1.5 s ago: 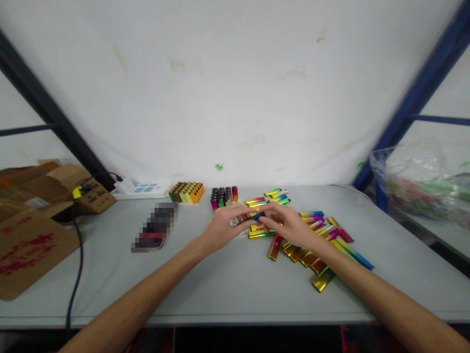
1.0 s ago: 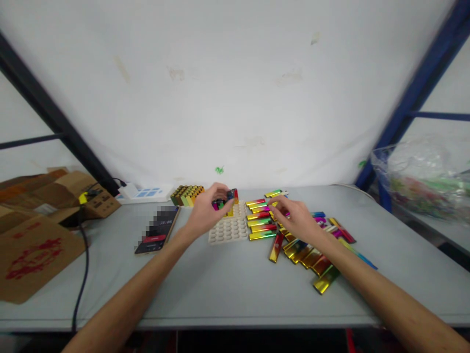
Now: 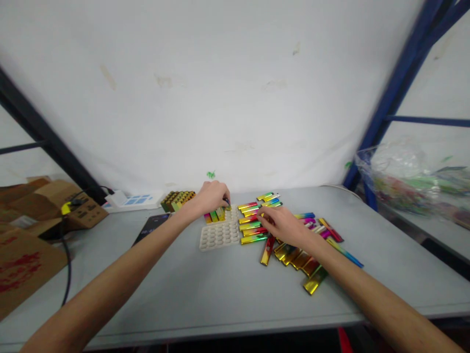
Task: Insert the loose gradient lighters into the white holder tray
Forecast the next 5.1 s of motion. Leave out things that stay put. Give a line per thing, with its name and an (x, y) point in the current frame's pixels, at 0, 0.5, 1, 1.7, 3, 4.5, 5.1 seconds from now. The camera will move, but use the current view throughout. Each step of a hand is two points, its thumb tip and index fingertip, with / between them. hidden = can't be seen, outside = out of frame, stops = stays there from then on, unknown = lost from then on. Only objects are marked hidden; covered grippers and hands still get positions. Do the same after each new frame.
green-gold gradient lighter: (254, 239) (254, 239) (254, 239) (254, 239) (254, 239) (249, 242) (263, 216)
left hand: (226, 204)/(228, 203) (228, 202)/(232, 198) (231, 193)/(232, 186) (219, 216)/(212, 193) (220, 216)/(213, 195) (221, 219)/(214, 194) (217, 215)/(210, 191)
right hand: (260, 218)/(259, 221) (270, 207)/(268, 209) (281, 203)/(277, 199) (307, 199)/(301, 195) (287, 231)/(288, 229) (257, 245)/(255, 240) (261, 211)/(260, 207)

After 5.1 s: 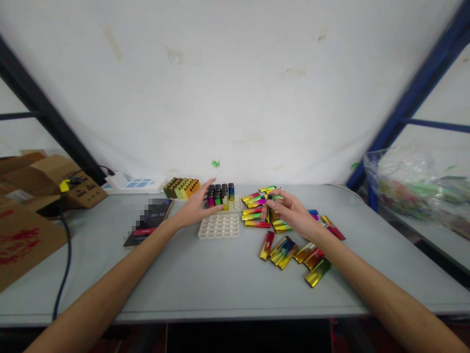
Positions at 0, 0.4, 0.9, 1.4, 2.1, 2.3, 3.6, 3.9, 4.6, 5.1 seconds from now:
green-gold gradient lighter: (270, 208) (272, 201) (277, 204) (263, 215) (233, 196) (226, 191) (231, 196) stops
left hand: (221, 204)/(215, 179) (214, 195)/(212, 173) (215, 197)/(214, 178) (238, 211)/(238, 205) (226, 194)/(225, 192) (229, 191)/(229, 189) (231, 191)/(232, 189) (232, 193)/(235, 190) (226, 203)/(232, 185) (222, 200)/(227, 184)
right hand: (269, 203)/(267, 199) (265, 201)/(268, 207) (268, 203)/(281, 214) (254, 225)/(256, 194) (260, 217)/(257, 192) (261, 218)/(254, 195) (263, 217)/(256, 202) (268, 211)/(265, 207) (268, 214)/(264, 207) (258, 222)/(258, 217)

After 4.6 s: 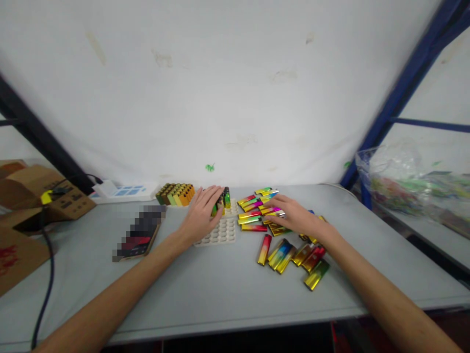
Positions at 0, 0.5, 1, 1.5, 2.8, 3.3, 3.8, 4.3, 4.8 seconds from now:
red-gold gradient lighter: (254, 227) (254, 222) (259, 229) (267, 213) (250, 214) (244, 217) (219, 194) (228, 196) (227, 203)
left hand: (221, 207)/(227, 189) (217, 205)/(222, 188) (217, 204)/(222, 190) (221, 208)/(227, 199) (241, 225)/(243, 212) (240, 223)/(243, 217) (224, 199)/(225, 182) (232, 197)/(232, 193) (230, 203)/(229, 199)
right hand: (265, 217)/(261, 210) (255, 225)/(255, 220) (256, 214)/(257, 223) (261, 207)/(269, 222) (260, 212)/(257, 209) (254, 222)/(254, 216) (261, 212)/(258, 212) (263, 211)/(262, 216) (263, 210)/(264, 216)

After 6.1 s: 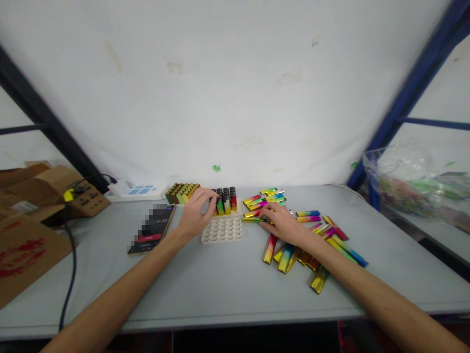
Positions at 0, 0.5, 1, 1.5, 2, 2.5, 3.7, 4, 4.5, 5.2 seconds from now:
green-gold gradient lighter: (254, 219) (278, 205) (272, 215) (275, 212) (260, 219) (245, 222) (232, 203) stops
left hand: (214, 199)/(218, 199) (215, 201)/(220, 201) (215, 200)/(218, 200) (214, 200)/(218, 200) (220, 205)/(223, 205) (244, 228)/(247, 220) (234, 205)/(238, 201) (234, 201)/(238, 198) (232, 199)/(236, 193) (234, 201)/(238, 200)
right hand: (261, 222)/(260, 219) (273, 196)/(271, 198) (259, 213)/(273, 224) (262, 210)/(270, 219) (262, 208)/(263, 210) (253, 228)/(251, 221) (263, 216)/(260, 217) (268, 209)/(266, 211) (275, 202)/(273, 204) (274, 204)/(272, 204)

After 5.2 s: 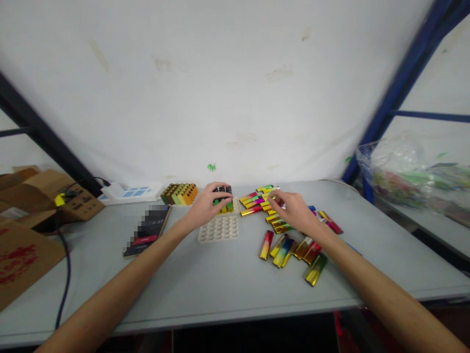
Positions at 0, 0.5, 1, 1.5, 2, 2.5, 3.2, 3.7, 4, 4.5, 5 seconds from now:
magenta-gold gradient lighter: hidden (271, 207) (276, 208) (278, 204) (276, 197) (274, 195) (278, 201) (268, 208) (263, 206) (252, 216) (244, 214)
left hand: (229, 199)/(234, 198) (223, 205)/(234, 195) (214, 199)/(216, 207) (213, 199)/(217, 206) (216, 200)/(220, 203) (216, 200)/(221, 200) (217, 201)/(221, 201) (219, 203)/(224, 203) (222, 205)/(228, 203) (247, 225)/(251, 214) (237, 216)/(247, 209)
right hand: (270, 201)/(268, 201) (267, 209)/(262, 200) (279, 209)/(271, 206) (277, 206)/(277, 207) (274, 194)/(277, 199) (273, 189)/(274, 202) (274, 193)/(279, 208) (261, 200)/(265, 211) (262, 204)/(264, 203) (252, 214)/(260, 215) (252, 219)/(245, 214)

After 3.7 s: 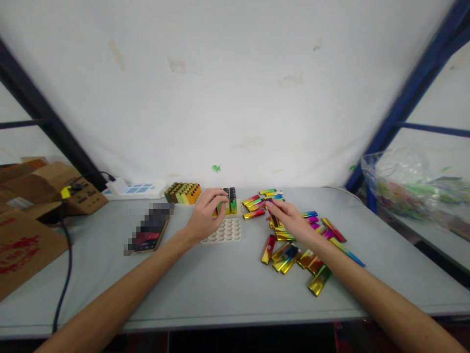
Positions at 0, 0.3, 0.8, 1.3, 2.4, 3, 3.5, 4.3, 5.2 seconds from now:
magenta-gold gradient lighter: (272, 212) (267, 209) (257, 219) (249, 216) (235, 201) (239, 188) (239, 193) stops
left hand: (223, 204)/(229, 204) (227, 206)/(232, 204) (250, 228)/(256, 217) (241, 218)/(251, 211) (234, 203)/(235, 198) (238, 190)/(238, 186) (235, 193)/(238, 191) (245, 191)/(244, 185) (222, 201)/(227, 200)
right hand: (266, 203)/(269, 214) (266, 207)/(268, 207) (257, 217)/(263, 218) (256, 222)/(249, 217) (263, 213)/(262, 218) (263, 214)/(260, 217) (268, 208)/(266, 211) (265, 216)/(259, 212) (267, 203)/(267, 203)

